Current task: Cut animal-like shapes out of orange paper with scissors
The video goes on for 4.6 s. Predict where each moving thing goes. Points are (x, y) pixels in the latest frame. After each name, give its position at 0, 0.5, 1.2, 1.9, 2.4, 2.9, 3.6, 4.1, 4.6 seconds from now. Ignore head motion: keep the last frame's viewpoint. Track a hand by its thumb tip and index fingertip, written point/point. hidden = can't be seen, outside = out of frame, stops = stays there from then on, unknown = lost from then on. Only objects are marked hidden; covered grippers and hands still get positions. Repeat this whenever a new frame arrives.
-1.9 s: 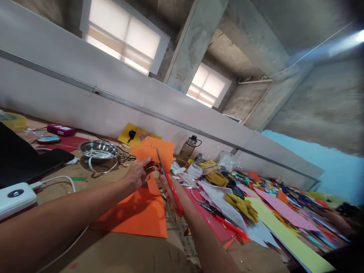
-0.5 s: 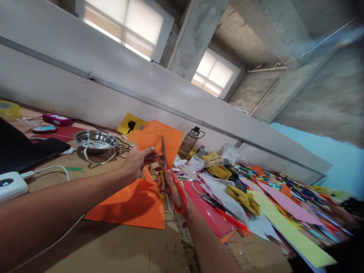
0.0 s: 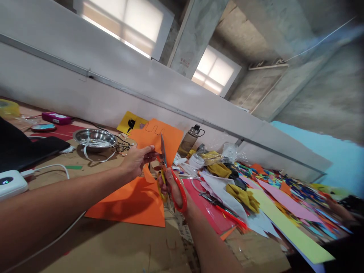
orange paper with drawn animal outline: (156, 139) (156, 139) (156, 139) (158, 140) (159, 142) (155, 151) (152, 154) (152, 154) (154, 149)
left hand: (154, 148)/(150, 146) (155, 148)/(151, 146) (154, 144)/(150, 140) (158, 145)/(152, 143) (150, 140)/(148, 140) (146, 146)/(147, 147) (146, 149)/(142, 148) (147, 151)/(143, 149) (150, 147)/(149, 144)
right hand: (168, 166)/(157, 174) (167, 167)/(157, 173) (167, 167)/(158, 173) (169, 168)/(159, 174) (170, 167)/(159, 173) (161, 172)/(162, 182) (160, 177)/(168, 186) (159, 177)/(166, 186) (167, 172)/(161, 176)

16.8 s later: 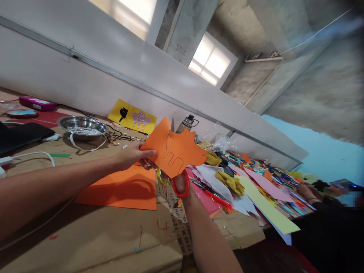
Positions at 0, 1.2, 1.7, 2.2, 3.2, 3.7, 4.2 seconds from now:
red and yellow handled scissors: (175, 174) (175, 174) (176, 173) (172, 168) (166, 161) (169, 157) (168, 160)
orange paper with drawn animal outline: (172, 150) (172, 149) (169, 150) (164, 147) (154, 140) (154, 136) hidden
right hand: (172, 155)/(163, 158) (169, 158)/(170, 164) (165, 161)/(170, 167) unknown

